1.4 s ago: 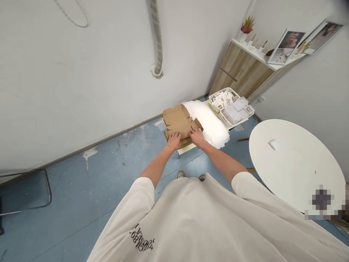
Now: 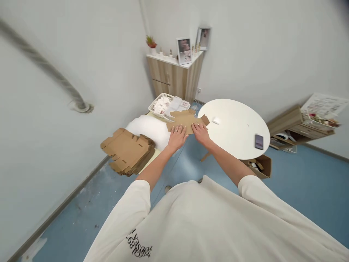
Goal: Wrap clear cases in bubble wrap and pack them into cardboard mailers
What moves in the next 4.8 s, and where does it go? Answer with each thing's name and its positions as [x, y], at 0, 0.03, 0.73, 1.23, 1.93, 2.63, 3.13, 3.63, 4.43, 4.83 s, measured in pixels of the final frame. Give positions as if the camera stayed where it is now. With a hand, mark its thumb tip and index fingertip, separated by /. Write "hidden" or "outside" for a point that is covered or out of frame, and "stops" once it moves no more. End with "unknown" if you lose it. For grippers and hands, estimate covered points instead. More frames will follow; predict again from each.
brown cardboard mailer: [186, 121] [191, 120] [244, 130] [239, 125] stops
left hand: [187, 136]/[187, 126] [191, 135]/[191, 126] [235, 140]/[235, 135] [229, 138]/[229, 134] [223, 140]/[225, 136] [226, 138]/[226, 136] [225, 138]/[226, 136] [226, 138]/[226, 136] [222, 133]/[226, 129] [222, 133]/[223, 130]
right hand: [195, 132]/[191, 124] [199, 132]/[195, 124] [242, 144]/[240, 136] [233, 143]/[234, 137] [232, 145]/[232, 140] [236, 136]/[234, 137] [235, 129]/[235, 127] [232, 128]/[234, 128] [230, 140]/[232, 130] [230, 140]/[232, 130]

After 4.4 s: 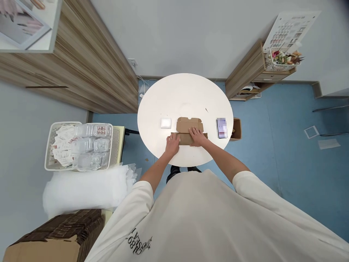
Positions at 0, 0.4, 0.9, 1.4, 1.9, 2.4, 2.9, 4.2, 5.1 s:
left hand: [176, 144]/[180, 136] [178, 142]/[177, 136] [183, 140]/[180, 134] [181, 139]/[180, 139] [180, 139]/[180, 139] [184, 146]/[186, 133] stops

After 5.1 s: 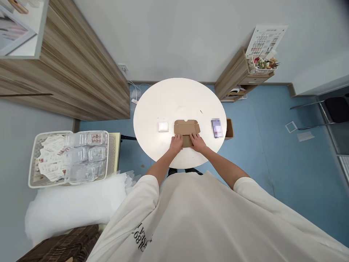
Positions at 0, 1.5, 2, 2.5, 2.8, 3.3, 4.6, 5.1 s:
brown cardboard mailer: [187, 132] [188, 133] [188, 131] [187, 132] [187, 132] [187, 133] [187, 139] [186, 141]
bubble-wrapped case: [163, 126] [179, 132] [190, 141] [188, 141] [188, 141] [188, 141] hidden hidden
left hand: [181, 148]/[183, 136] [176, 134]/[174, 131] [186, 141]/[187, 138] unknown
right hand: [192, 147]/[190, 134] [191, 147]/[190, 134] [190, 146]/[191, 131] [191, 146]/[190, 133] [196, 136]/[198, 130] [201, 126]/[196, 127] [196, 138]/[194, 135] [195, 152]/[193, 143]

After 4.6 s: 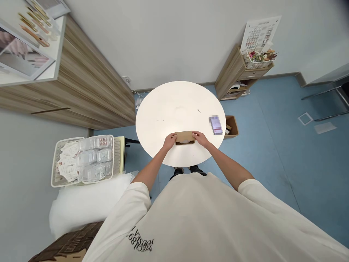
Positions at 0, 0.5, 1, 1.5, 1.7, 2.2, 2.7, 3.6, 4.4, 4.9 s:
left hand: [176, 136]/[178, 136] [177, 152]/[179, 143] [178, 148]/[178, 137] [176, 140]/[177, 134] [176, 138]/[176, 133] [175, 139]/[177, 134] [175, 139]/[177, 135] [173, 145]/[175, 132] [174, 148]/[176, 142] [176, 152]/[177, 146]
right hand: [193, 135]/[192, 133] [194, 149]/[191, 142] [193, 147]/[193, 138] [195, 139]/[193, 133] [194, 137]/[192, 132] [195, 137]/[192, 133] [196, 137]/[193, 133] [190, 144]/[192, 131] [190, 146]/[189, 141] [188, 151]/[188, 143]

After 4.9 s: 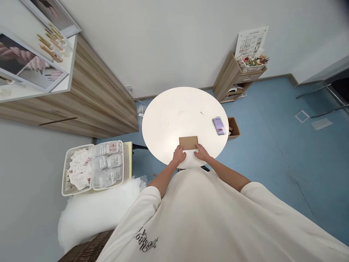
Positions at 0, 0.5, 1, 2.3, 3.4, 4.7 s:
brown cardboard mailer: [189, 143] [196, 138] [225, 128] [238, 125] hidden hidden
left hand: [184, 153]/[184, 148] [192, 149]/[192, 141] [219, 139]/[219, 131] [235, 134]/[236, 129] [166, 172]/[164, 164] [107, 195]/[100, 184]
right hand: [195, 152]/[195, 145] [203, 146]/[202, 138] [229, 138]/[230, 131] [241, 136]/[238, 133] [174, 163]/[169, 160] [118, 185]/[112, 178]

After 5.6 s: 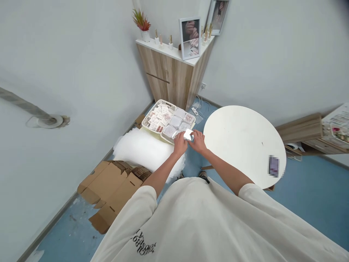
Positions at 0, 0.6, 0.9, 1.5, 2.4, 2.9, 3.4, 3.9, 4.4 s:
clear plastic case: [189, 135] [225, 150] [237, 157] [241, 159] [242, 158] [242, 157] [241, 158] [241, 158] [243, 156]
left hand: [183, 141]/[186, 132] [221, 154]/[224, 147] [235, 162]/[236, 155] [238, 164]/[237, 158] [238, 162]/[236, 156] [241, 160]/[240, 153] [240, 163]/[237, 155] [239, 159]/[238, 154] [241, 154]/[240, 153]
right hand: [189, 141]/[190, 136] [225, 155]/[225, 150] [238, 163]/[238, 158] [243, 166]/[242, 161] [245, 165]/[243, 160] [245, 167]/[242, 163] [245, 166]/[243, 161] [246, 162]/[243, 159] [249, 157]/[245, 159]

